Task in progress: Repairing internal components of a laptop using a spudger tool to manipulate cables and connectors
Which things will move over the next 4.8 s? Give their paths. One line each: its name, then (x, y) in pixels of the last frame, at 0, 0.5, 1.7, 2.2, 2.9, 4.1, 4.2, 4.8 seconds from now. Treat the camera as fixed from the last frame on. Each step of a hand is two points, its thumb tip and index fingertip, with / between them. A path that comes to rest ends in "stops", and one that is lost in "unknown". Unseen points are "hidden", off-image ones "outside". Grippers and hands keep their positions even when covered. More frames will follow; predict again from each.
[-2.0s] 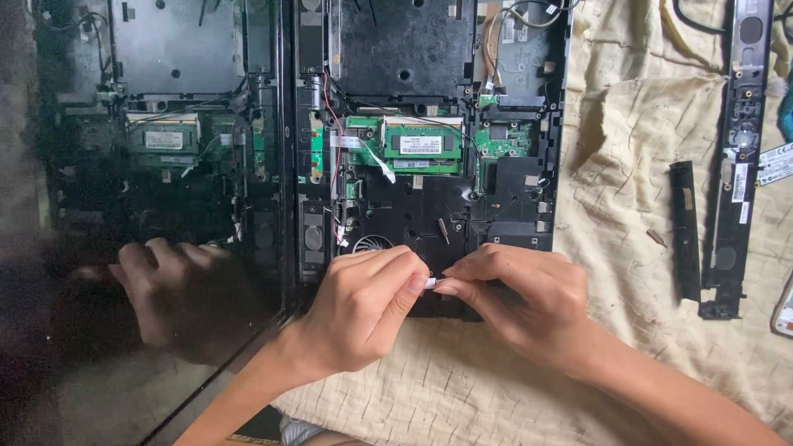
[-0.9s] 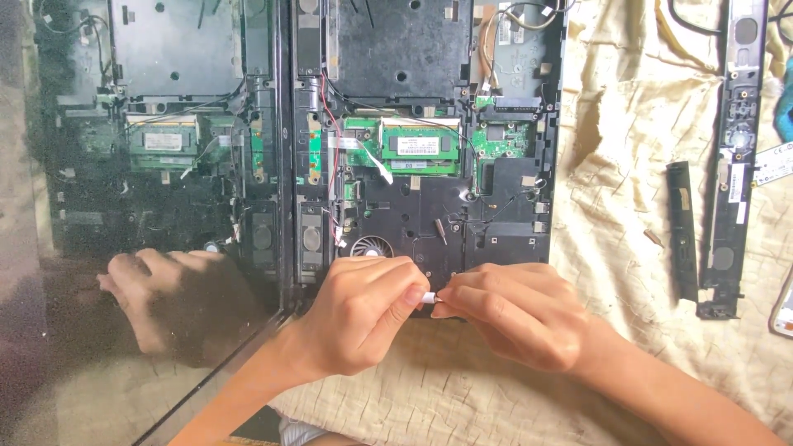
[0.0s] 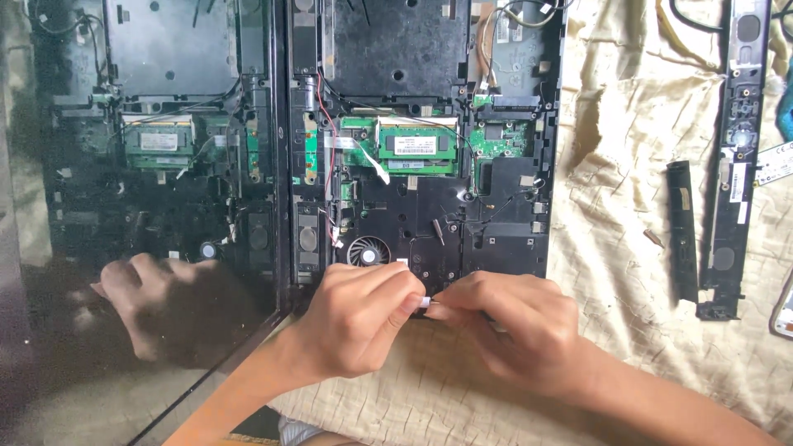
white plastic screwdriver handle: (421, 302) (402, 321) (412, 335) (417, 332) (404, 344) (379, 361) (379, 361) (389, 356)
metal screwdriver bit: (435, 302) hidden hidden hidden (428, 359) (426, 402) (426, 404) (421, 389)
left hand: (417, 295)/(409, 305) (415, 290)/(417, 308) (401, 309)/(402, 298) (403, 306)/(404, 321) (403, 308)/(397, 297) (383, 319)/(369, 302) (383, 320)/(370, 303) (386, 314)/(373, 299)
right hand: (443, 307)/(446, 309) (435, 338)/(440, 339) (449, 339)/(452, 339) (443, 336)/(448, 335) (459, 367)/(465, 357) (456, 445)/(441, 417) (451, 445)/(440, 418) (455, 429)/(437, 403)

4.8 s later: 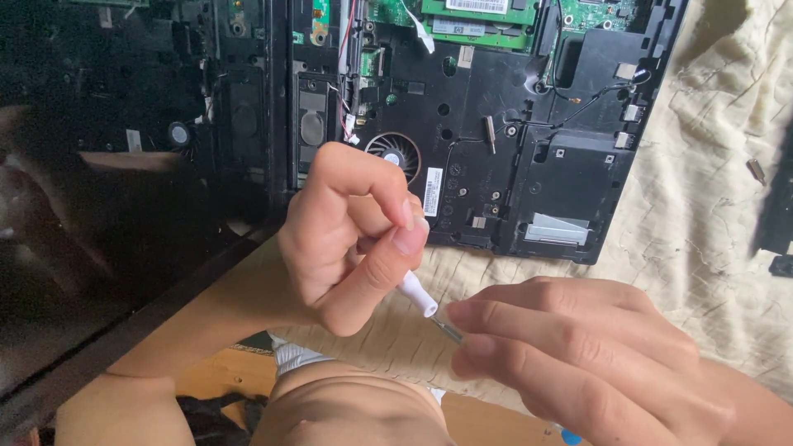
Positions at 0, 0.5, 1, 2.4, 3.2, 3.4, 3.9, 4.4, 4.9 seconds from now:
white plastic screwdriver handle: (410, 286) (412, 291) (409, 285) (413, 291) (412, 286) (416, 274) (433, 227) (437, 203) (447, 236)
metal screwdriver bit: (450, 332) (445, 327) (451, 324) (451, 324) (450, 322) (454, 298) (486, 237) (511, 188) (514, 191)
left hand: (408, 232)/(395, 208) (410, 238)/(395, 218) (406, 231)/(389, 216) (411, 236)/(394, 223) (409, 234)/(396, 218) (406, 224)/(396, 209) (409, 205)/(434, 144) (352, 230)/(481, 186) (480, 252)/(476, 221)
right hand: (491, 387)/(474, 353) (462, 383)/(465, 345) (480, 376)/(469, 350) (465, 362)/(470, 347) (459, 354)/(468, 346) (464, 338)/(462, 314) (535, 217)/(533, 220) (524, 193)/(529, 182) (514, 209)/(516, 196)

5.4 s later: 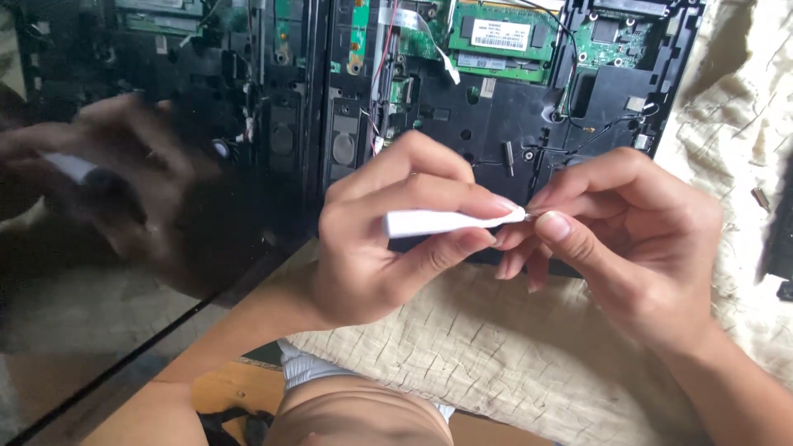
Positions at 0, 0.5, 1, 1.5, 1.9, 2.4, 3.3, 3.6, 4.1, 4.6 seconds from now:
white plastic screwdriver handle: (449, 221) (459, 195) (469, 192) (496, 180) (499, 205) (491, 198) stops
metal screwdriver bit: (532, 217) (534, 205) (536, 192) (539, 179) (541, 184) (544, 192) (535, 193) (533, 195) (542, 195) (538, 198)
left hand: (483, 242)/(496, 213) (481, 219)/(490, 187) (486, 206)/(496, 186) (498, 185)/(481, 196) (501, 211)/(495, 209) (489, 203)/(480, 210) stops
right hand: (546, 225)/(555, 205) (538, 219)/(546, 199) (535, 204)/(546, 188) (536, 184)/(564, 191) (540, 185)/(581, 222) (551, 201)/(565, 193) (539, 204)/(550, 198) (534, 206)/(549, 204) (536, 209)/(552, 199) (536, 215)/(552, 200)

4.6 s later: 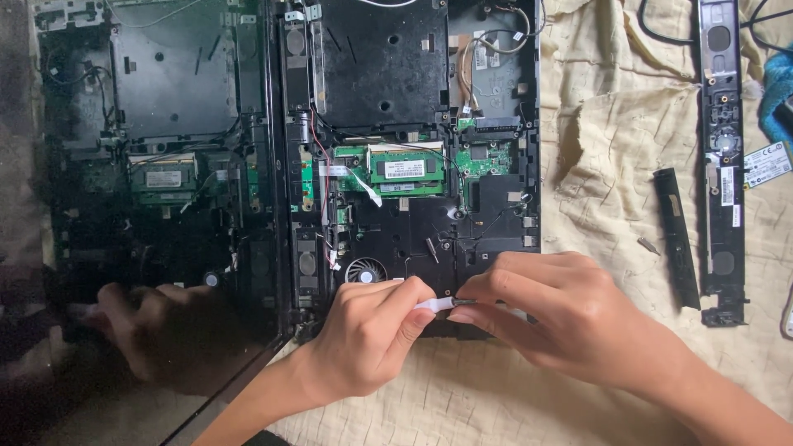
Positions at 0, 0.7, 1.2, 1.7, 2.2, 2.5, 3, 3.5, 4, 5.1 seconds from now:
right hand: (468, 313)/(473, 302) (465, 311)/(479, 302) (465, 317)/(476, 303) (483, 318)/(477, 303) (486, 309)/(476, 293) (490, 308)/(476, 295) (490, 313)/(484, 302) (493, 317)/(485, 303) (489, 317)/(479, 308) (473, 304)/(469, 293)

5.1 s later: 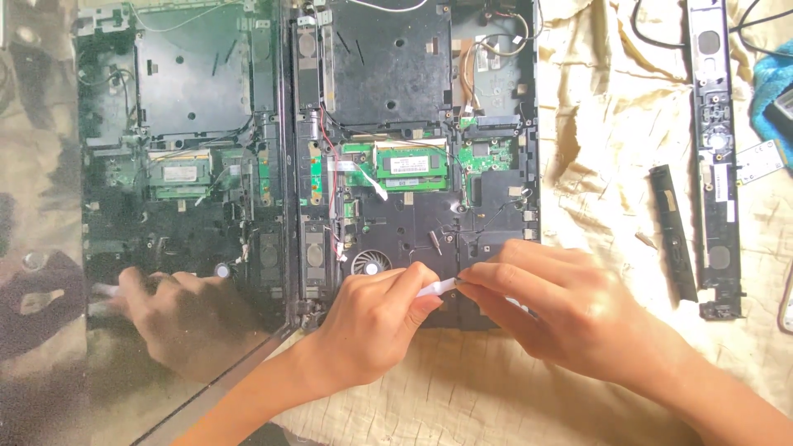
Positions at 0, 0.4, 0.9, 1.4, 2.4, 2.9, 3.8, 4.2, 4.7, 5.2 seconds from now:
white plastic screwdriver handle: (432, 289) (435, 289) (434, 293) (434, 294) (430, 359) (409, 436) (424, 371) (423, 368) (427, 354) (431, 345)
left hand: (438, 296)/(427, 294) (438, 298)/(428, 293) (439, 301)/(431, 294) (435, 301)/(428, 296) (428, 342)/(399, 378) (420, 418)/(377, 432) (418, 362)/(409, 379) (418, 361)/(412, 369) (425, 341)/(426, 339) (422, 325)/(422, 328)
right hand: (474, 291)/(469, 280) (483, 296)/(468, 284) (478, 293)/(481, 293) (477, 300)/(466, 294) (486, 375)/(457, 364) (472, 415)/(446, 404) (450, 386)/(448, 373) (447, 380)/(446, 369) (455, 356)/(442, 351) (445, 339)/(442, 339)

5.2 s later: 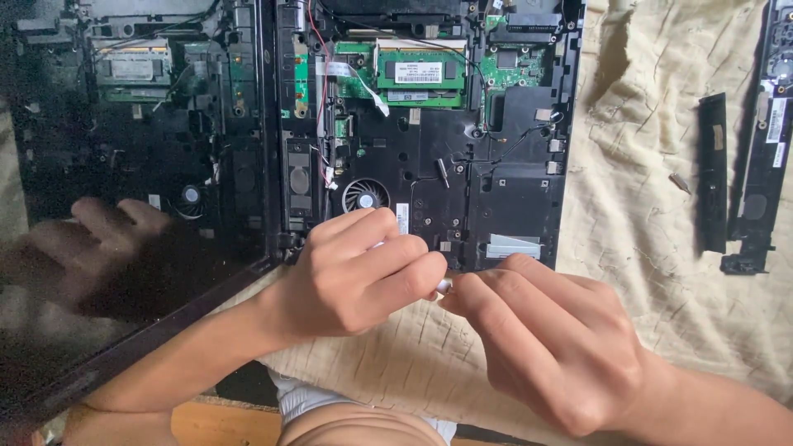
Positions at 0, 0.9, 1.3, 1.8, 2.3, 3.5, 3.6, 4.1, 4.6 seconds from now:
white plastic screwdriver handle: (441, 285) (410, 363) (398, 353) (393, 336) (396, 325) (385, 236) (382, 234) (402, 281) (494, 412)
left hand: (431, 263)/(432, 266) (413, 355)/(400, 372) (391, 364)/(451, 347) (395, 360)/(452, 329) (387, 350)/(453, 318) (393, 274)/(403, 227) (393, 278)/(400, 208) (414, 322)/(434, 166) (407, 295)/(433, 201)
right hand: (461, 278)/(459, 277) (453, 357)/(435, 356) (475, 367)/(433, 361) (482, 366)/(454, 354) (472, 350)/(458, 335) (600, 133)/(617, 128) (592, 136)/(603, 128) (425, 273)/(393, 241) (492, 391)/(489, 350)

